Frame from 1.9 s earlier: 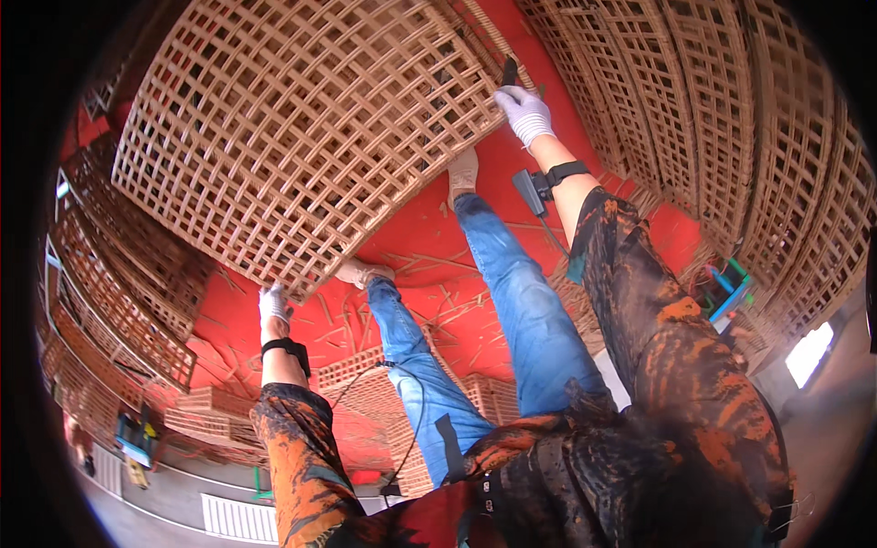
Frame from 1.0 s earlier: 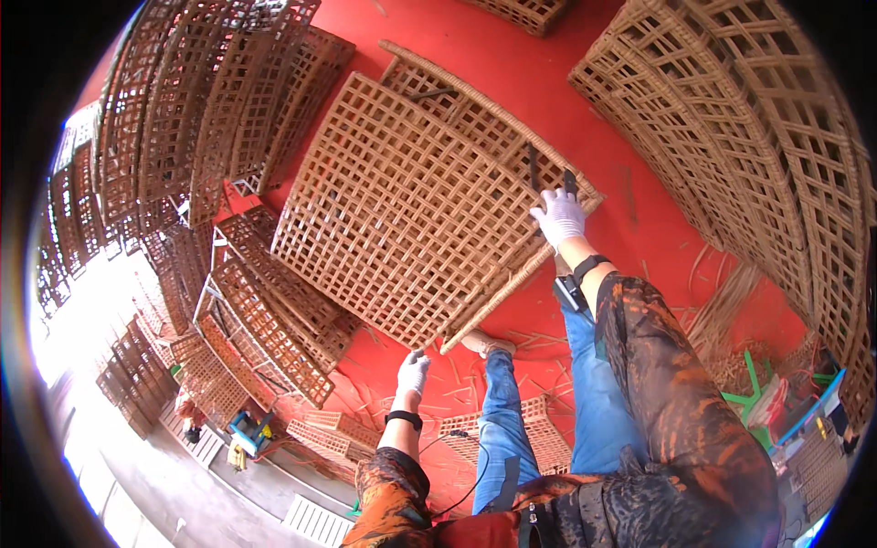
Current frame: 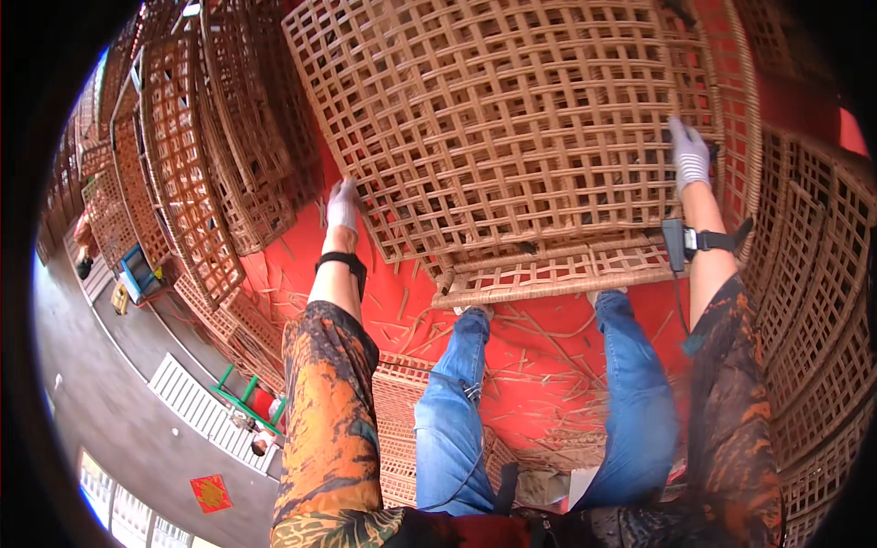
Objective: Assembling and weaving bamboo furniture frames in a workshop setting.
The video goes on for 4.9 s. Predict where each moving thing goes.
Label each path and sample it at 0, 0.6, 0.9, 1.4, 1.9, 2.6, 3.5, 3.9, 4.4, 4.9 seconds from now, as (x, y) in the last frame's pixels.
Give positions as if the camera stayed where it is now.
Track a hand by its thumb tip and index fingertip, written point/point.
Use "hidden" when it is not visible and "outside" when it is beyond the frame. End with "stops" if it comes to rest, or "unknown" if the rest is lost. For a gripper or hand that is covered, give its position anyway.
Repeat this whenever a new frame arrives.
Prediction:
woven lattice panel with corner braces: (486, 116) (482, 121) (480, 121) (469, 126) (492, 129) (510, 180) (513, 108) (510, 110) (489, 127) (507, 162)
left hand: (349, 179)/(345, 181) (349, 164)/(353, 163) (353, 166)/(350, 165) (327, 179)/(321, 170) (339, 207)/(331, 194) (354, 197)/(350, 190) (343, 206)/(340, 199) (352, 201)/(346, 198) (359, 201)/(356, 195) (335, 203)/(332, 190)
right hand: (669, 116)/(672, 124) (679, 109)/(684, 120) (676, 109)/(682, 120) (671, 108)/(673, 113) (719, 149)/(715, 151) (701, 162)/(716, 154) (721, 178)/(719, 179) (731, 159)/(731, 162) (694, 133)/(705, 143) (713, 137)/(715, 152)

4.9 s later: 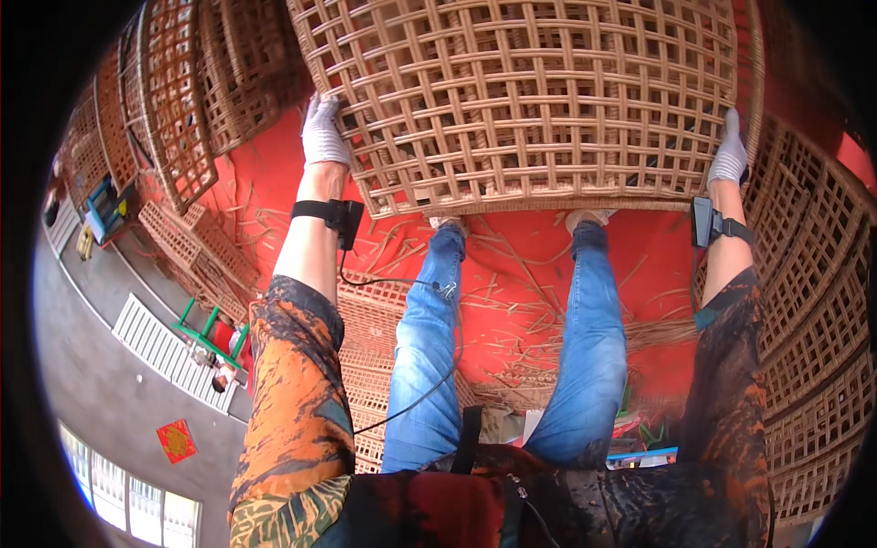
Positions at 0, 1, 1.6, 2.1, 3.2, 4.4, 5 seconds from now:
woven lattice panel with corner braces: (528, 75) (532, 65) (554, 47) (546, 43) (488, 67) (536, 104) (532, 43)
left hand: (330, 97)/(328, 85) (349, 127)/(338, 120) (339, 124)/(334, 121) (331, 117)/(337, 127) (337, 123)/(336, 119) (384, 194)/(396, 179) (422, 192)/(414, 183)
right hand: (731, 109)/(727, 124) (738, 172)/(732, 177) (714, 163)/(718, 167) (710, 172)/(716, 175) (665, 207)/(642, 189) (715, 163)/(727, 172) (734, 159)/(731, 173)

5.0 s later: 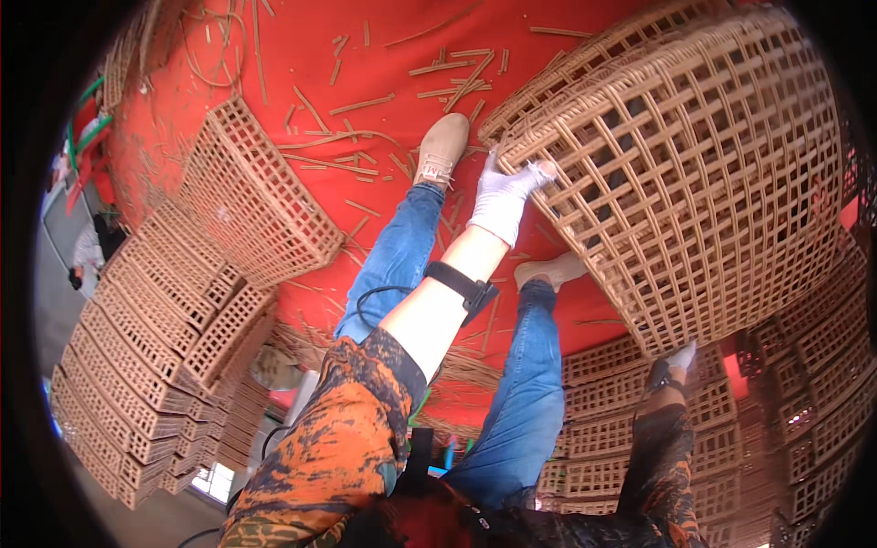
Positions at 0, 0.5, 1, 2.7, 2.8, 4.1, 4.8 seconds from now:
woven lattice panel with corner braces: (692, 185) (669, 182) (671, 175) (679, 198) (674, 196) (694, 190) (694, 190)
woven lattice panel with corner braces: (256, 195) (256, 195) (256, 195) (256, 195) (256, 195) (266, 223) (226, 270)
left hand: (534, 175)/(499, 144) (515, 185)/(488, 156) (484, 180)/(463, 160) (625, 81)/(578, 40) (621, 75)/(575, 38) (301, 264)/(310, 256) (220, 336)/(222, 335)
right hand: (685, 335)/(666, 336) (682, 335)/(664, 338) (661, 331)/(654, 334) (725, 287)/(725, 283) (726, 282)/(728, 278) (498, 281)/(498, 276) (320, 238)/(305, 252)

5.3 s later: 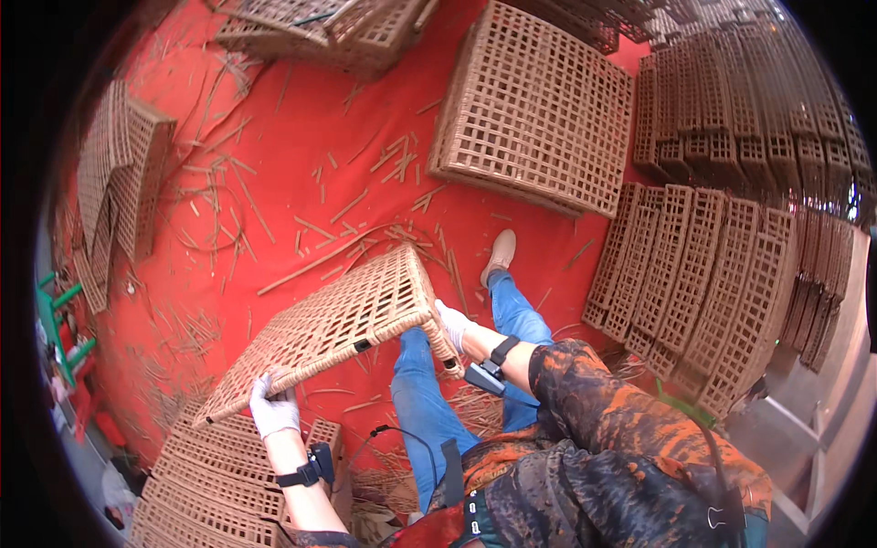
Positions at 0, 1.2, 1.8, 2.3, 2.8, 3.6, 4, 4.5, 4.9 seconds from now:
woven lattice panel with corner braces: (336, 322) (846, 289) (706, 158) (651, 123) (626, 130) (650, 142) (621, 146) (643, 138) (628, 121)
left hand: (260, 378)/(261, 374) (820, 116)/(806, 106) (726, 186)/(712, 168) (517, 119)/(491, 117) (494, 168)/(487, 173) (410, 137)/(411, 140) (341, 118)/(335, 114) (429, 87)/(419, 84) (420, 113)/(413, 113)
right hand: (434, 298)/(417, 308) (644, 264)/(649, 243) (583, 217)/(570, 215) (548, 211)/(524, 210) (537, 203)/(514, 204) (629, 161)/(621, 169) (626, 192)/(620, 200) (616, 194)/(610, 203) (608, 192)/(603, 203)

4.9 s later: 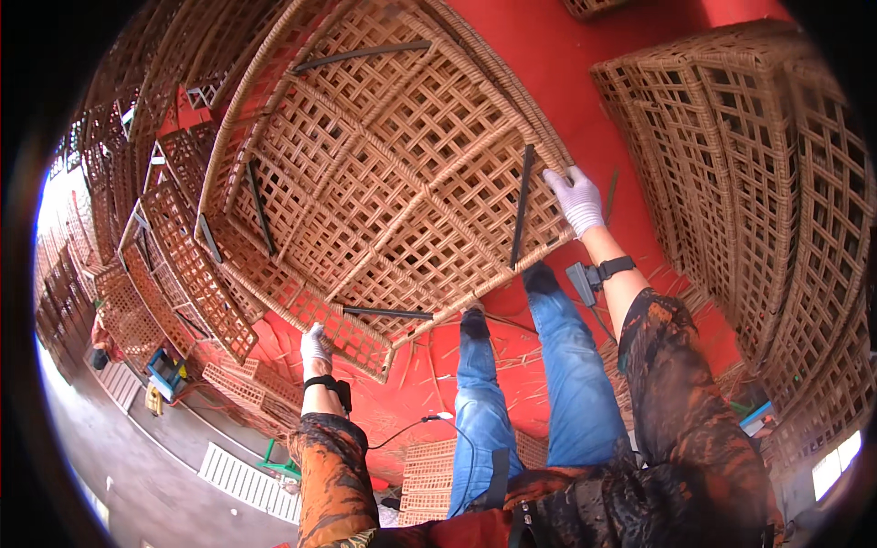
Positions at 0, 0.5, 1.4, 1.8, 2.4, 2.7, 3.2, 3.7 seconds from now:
woven lattice panel with corner braces: (386, 171) (377, 169) (380, 175) (385, 195) (422, 188) (411, 189) (426, 171) (419, 179)
left hand: (321, 325)/(321, 326) (391, 340)/(394, 345) (333, 295)/(326, 297) (407, 329)/(400, 324) (358, 327)/(340, 329) (329, 295)/(312, 296) (330, 275)/(319, 269) (346, 302)/(341, 297)
right hand: (547, 176)/(565, 174) (524, 45)/(559, 48) (526, 233)/(537, 240) (537, 155)/(543, 145) (587, 188)/(622, 171) (577, 205)/(591, 203) (589, 165)/(601, 163) (579, 126)/(588, 116)

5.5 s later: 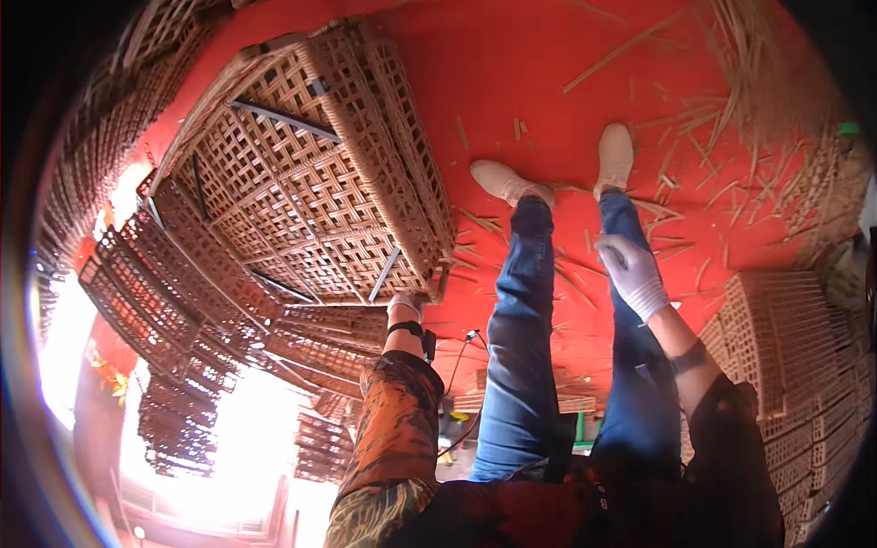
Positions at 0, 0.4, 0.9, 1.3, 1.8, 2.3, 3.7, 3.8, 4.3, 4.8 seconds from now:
woven lattice panel with corner braces: (295, 192) (281, 206) (278, 204) (280, 197) (291, 194) (307, 191) (336, 274) (348, 204) (293, 276) (268, 216)
left hand: (417, 300)/(416, 301) (402, 317)/(398, 314) (403, 310)/(403, 310) (405, 305)/(399, 304) (399, 293)/(400, 292) (413, 288)/(413, 287) (507, 203)/(508, 200) (522, 198)/(522, 194) (524, 247)/(527, 244) (446, 325)/(450, 325)
right hand: (607, 247)/(606, 243) (635, 230)/(630, 228) (625, 217)/(620, 215) (606, 217)/(602, 215) (627, 204)/(623, 204) (410, 95)/(412, 87) (259, 191)/(271, 160) (189, 171)/(184, 152) (185, 227)/(177, 201) (210, 119)/(221, 82)

